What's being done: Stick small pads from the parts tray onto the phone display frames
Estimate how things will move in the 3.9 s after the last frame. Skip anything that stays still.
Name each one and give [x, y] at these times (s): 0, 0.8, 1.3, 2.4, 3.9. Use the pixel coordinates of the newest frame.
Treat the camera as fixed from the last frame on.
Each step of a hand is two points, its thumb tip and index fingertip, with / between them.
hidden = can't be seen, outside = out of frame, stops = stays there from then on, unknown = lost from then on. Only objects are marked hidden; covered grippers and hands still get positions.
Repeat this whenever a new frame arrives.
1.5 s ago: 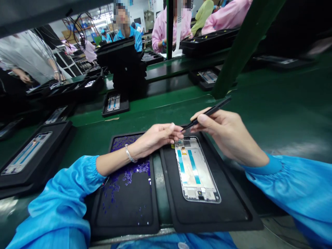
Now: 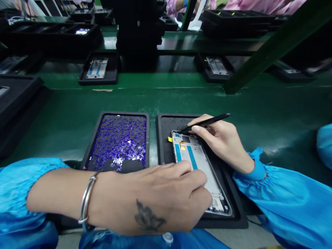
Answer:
black tweezers: [205, 123] [205, 119] [204, 118] [248, 103] [299, 95]
black tray with phone display frame: [196, 167] [196, 167] [196, 167] [196, 167] [162, 70]
left hand: [194, 204]/[184, 201] [189, 205]/[181, 207] [190, 206]/[179, 207] [190, 207]/[186, 202] [155, 79]/[157, 71]
right hand: [193, 126]/[189, 126] [192, 123]/[188, 123] [191, 121]/[189, 122] [231, 103]/[224, 103] [281, 93]/[257, 95]

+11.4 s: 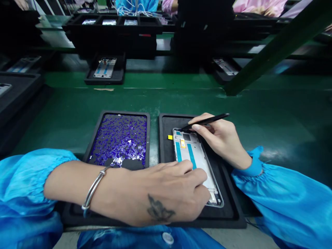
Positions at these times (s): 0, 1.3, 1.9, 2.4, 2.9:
black tweezers: [205, 122] [205, 118] [250, 101] outside [280, 98]
black tray with phone display frame: [197, 166] [197, 166] [199, 169] [193, 132] [169, 74]
left hand: [188, 193]/[181, 199] [187, 194]/[181, 201] [200, 235]/[188, 208] [180, 166]/[174, 161] [162, 92]/[162, 85]
right hand: [193, 125]/[189, 125] [194, 121]/[191, 121] [234, 101]/[226, 101] [321, 82]/[297, 85] [260, 97]/[247, 96]

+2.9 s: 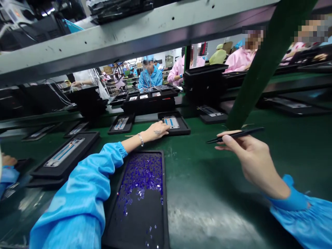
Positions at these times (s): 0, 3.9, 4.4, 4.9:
black tweezers: [236, 135] hidden hidden [206, 146]
black tray with phone display frame: [173, 123] [138, 125] stops
left hand: [169, 135]/[168, 131] [125, 203]/[124, 208] [121, 200]/[121, 202] [134, 193]/[133, 199]

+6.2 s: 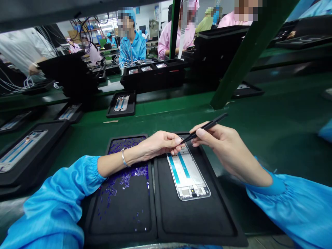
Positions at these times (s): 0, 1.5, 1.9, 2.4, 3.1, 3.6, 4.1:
black tweezers: [204, 129] [186, 135] [184, 137] [184, 139] [182, 134] stops
left hand: [186, 139]/[181, 148] [177, 222]/[179, 226] [180, 224]/[182, 225] [176, 224]/[177, 220] [177, 224]/[178, 223] [178, 225]/[178, 224] [175, 222]/[176, 224]
right hand: [195, 129]/[191, 131] [177, 138]/[176, 139] [176, 141]/[174, 142] [177, 143]/[174, 144] [174, 138]/[174, 138] stops

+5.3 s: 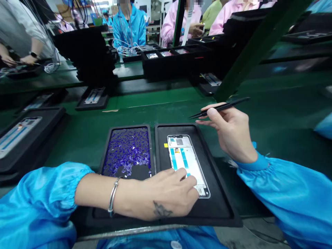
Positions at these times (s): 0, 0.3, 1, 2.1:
black tweezers: [220, 108] [236, 103] [246, 111] [206, 170]
black tray with phone display frame: [188, 166] [193, 172] [179, 110] [180, 81]
left hand: [185, 191]/[184, 193] [187, 229]/[184, 223] [172, 132]/[168, 129] [198, 95]/[199, 89]
right hand: [207, 109]/[203, 109] [220, 104]/[215, 104] [224, 111]/[218, 109] [199, 163]/[194, 160]

